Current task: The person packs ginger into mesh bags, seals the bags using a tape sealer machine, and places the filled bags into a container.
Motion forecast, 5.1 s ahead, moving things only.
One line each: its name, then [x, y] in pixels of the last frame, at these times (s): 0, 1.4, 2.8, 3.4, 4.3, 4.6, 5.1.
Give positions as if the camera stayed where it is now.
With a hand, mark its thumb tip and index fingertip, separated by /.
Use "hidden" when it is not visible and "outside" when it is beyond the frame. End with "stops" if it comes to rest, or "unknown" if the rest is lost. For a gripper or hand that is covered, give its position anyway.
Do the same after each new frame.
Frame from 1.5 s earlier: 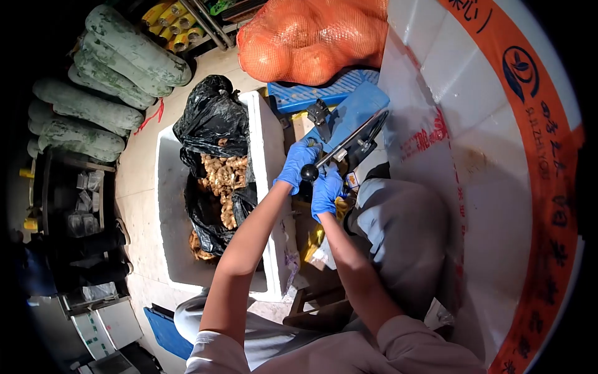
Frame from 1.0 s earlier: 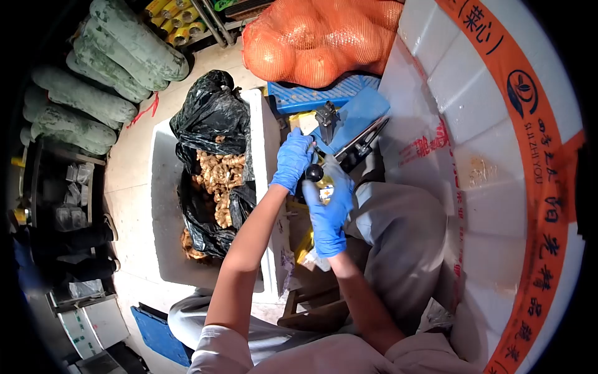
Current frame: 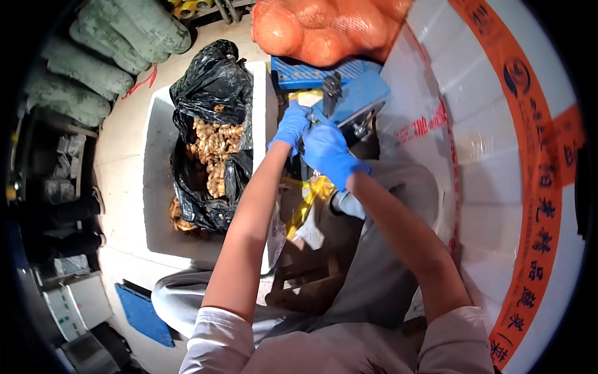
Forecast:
yellow mesh bag of ginger: [305, 150] [305, 138] [314, 255] hidden hidden hidden hidden
blue bag sealing machine with lever: [349, 103] [360, 113] [347, 108] stops
left hand: [312, 117]/[309, 113] [314, 117]/[313, 113] [309, 197]/[311, 217] unknown
right hand: [307, 145]/[308, 144] [275, 188]/[275, 185] [313, 262]/[308, 232] [432, 301]/[460, 268] outside unknown

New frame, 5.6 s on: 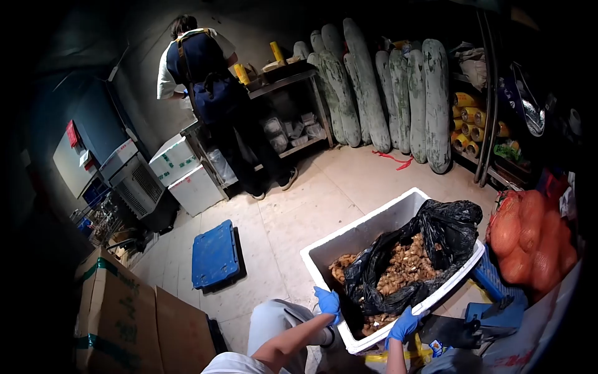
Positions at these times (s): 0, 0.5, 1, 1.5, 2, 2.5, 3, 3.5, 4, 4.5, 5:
empty yellow mesh bag: hidden hidden hidden hidden hidden hidden hidden [417, 355] [417, 355] [419, 346] [399, 311]
left hand: [335, 290]/[313, 287] [346, 226]/[356, 214] outside outside outside outside/[391, 371] [355, 235]/[360, 232] [342, 236]/[347, 234] [368, 245]/[371, 243] [393, 257]/[398, 258] [414, 286]/[423, 294]
right hand: [411, 308]/[429, 312] [396, 294]/[412, 305] [410, 300]/[410, 302] [408, 287]/[410, 283] [420, 290]/[423, 288] [418, 286]/[420, 287] [437, 284]/[436, 282] [405, 332]/[407, 333] [433, 345]/[441, 347] [440, 334]/[440, 336] [397, 335]/[394, 324]

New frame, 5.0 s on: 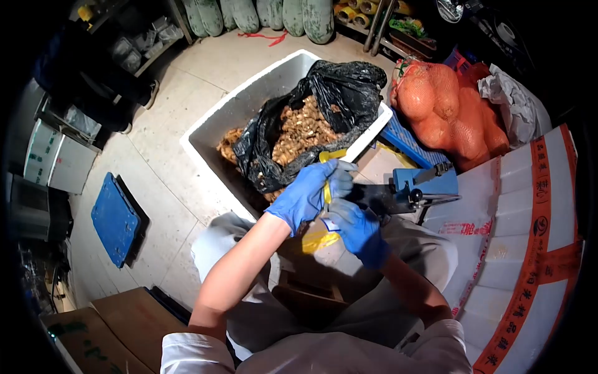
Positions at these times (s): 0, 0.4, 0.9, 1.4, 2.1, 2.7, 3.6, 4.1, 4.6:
empty yellow mesh bag: [329, 196] [294, 160] [356, 152] [309, 133] [328, 140] [331, 136] [326, 144] [351, 142] [344, 146]
left hand: [336, 160]/[352, 169] [300, 117]/[312, 141] [344, 149]/[341, 140] [308, 142]/[310, 141] [303, 133]/[306, 129] [330, 129]/[323, 137] [337, 146]/[332, 139] [344, 157]/[347, 151] [348, 156]/[349, 148]
right hand: [340, 226]/[330, 214] [346, 164]/[338, 149] [374, 136]/[362, 137] [318, 141]/[314, 143] [336, 160]/[334, 159] [332, 141]/[333, 139] [326, 134]/[324, 133] [351, 119]/[348, 121] [341, 126]/[337, 128]

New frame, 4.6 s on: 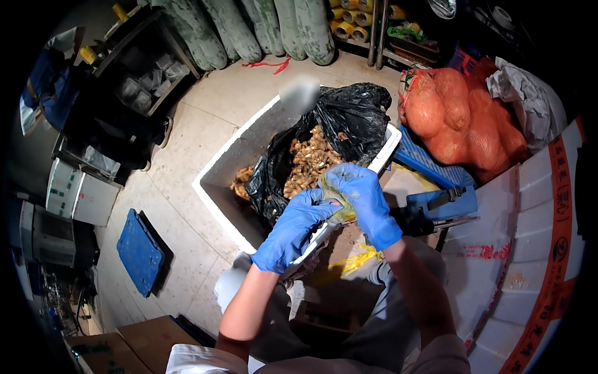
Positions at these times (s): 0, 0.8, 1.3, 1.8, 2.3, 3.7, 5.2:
empty yellow mesh bag: [335, 196] [317, 194] [316, 214] [315, 180] [314, 193] [312, 203] [310, 202]
left hand: [338, 208]/[341, 198] [317, 196]/[317, 192] [310, 193]/[311, 192] [269, 177]/[273, 171] [296, 193]/[292, 184] [298, 192]/[302, 183] [294, 187]/[296, 184]
right hand: [329, 176]/[326, 178] [332, 181]/[335, 183] [313, 193]/[311, 194] [345, 165]/[337, 161] [336, 177]/[332, 178] [323, 190]/[309, 186] [320, 196]/[315, 191]

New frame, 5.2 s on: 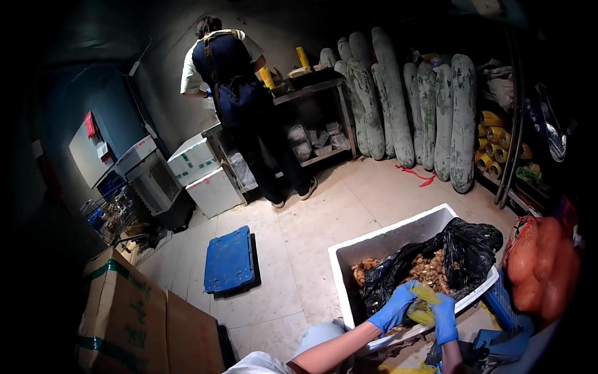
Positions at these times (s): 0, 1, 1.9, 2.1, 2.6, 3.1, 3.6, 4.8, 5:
empty yellow mesh bag: [422, 305] [428, 300] [434, 310] [426, 319] [392, 280] [402, 283] [398, 285] [384, 287] [359, 271]
left hand: [422, 289]/[424, 288] [426, 290]/[433, 286] [440, 313]/[446, 303] [427, 329]/[443, 310] [414, 256]/[411, 243] [414, 265]/[414, 253] [409, 262]/[405, 257] [394, 258]/[399, 252] [362, 241]/[374, 239]
right hand: [428, 304]/[427, 299] [437, 291]/[432, 284] [450, 286]/[441, 283] [433, 305]/[429, 296] [375, 336]/[371, 328] [396, 314]/[408, 301] [398, 310]/[416, 302] [419, 304]/[419, 300] [441, 279]/[437, 280]

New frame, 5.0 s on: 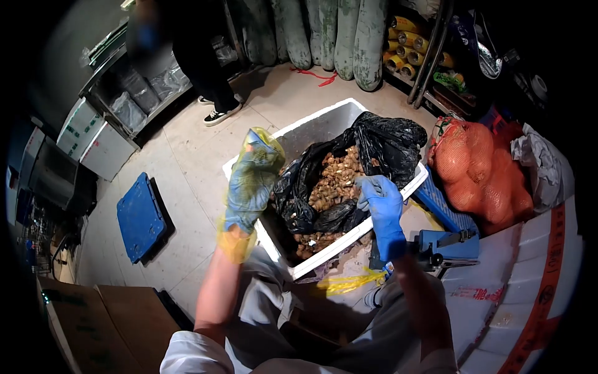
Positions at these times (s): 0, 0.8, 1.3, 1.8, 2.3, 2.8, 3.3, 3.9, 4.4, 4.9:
empty yellow mesh bag: [250, 187] [221, 216] [227, 214] [228, 219] [228, 216] [200, 206] [291, 224] [303, 216] [307, 232] [308, 236]
large ginger root cluster: hidden [269, 179] [269, 179] [273, 178] [271, 176] [309, 162] [341, 223] [345, 236] [345, 240] [354, 246]
left hand: [245, 147]/[260, 141] [204, 207]/[217, 194] [210, 218]/[225, 206] [207, 227]/[225, 212] [205, 224]/[225, 206] [182, 189]/[213, 169] [331, 208]/[330, 182] [342, 199]/[337, 172] [351, 227]/[353, 211] [352, 228]/[351, 222]
right hand: [364, 180]/[359, 181] [276, 177]/[278, 171] [262, 171]/[263, 166] [260, 180]/[258, 178] [267, 168]/[266, 167] [320, 147]/[329, 145] [373, 223]/[383, 212] [371, 221]/[378, 210] [355, 214]/[360, 205] [369, 219]/[367, 221]

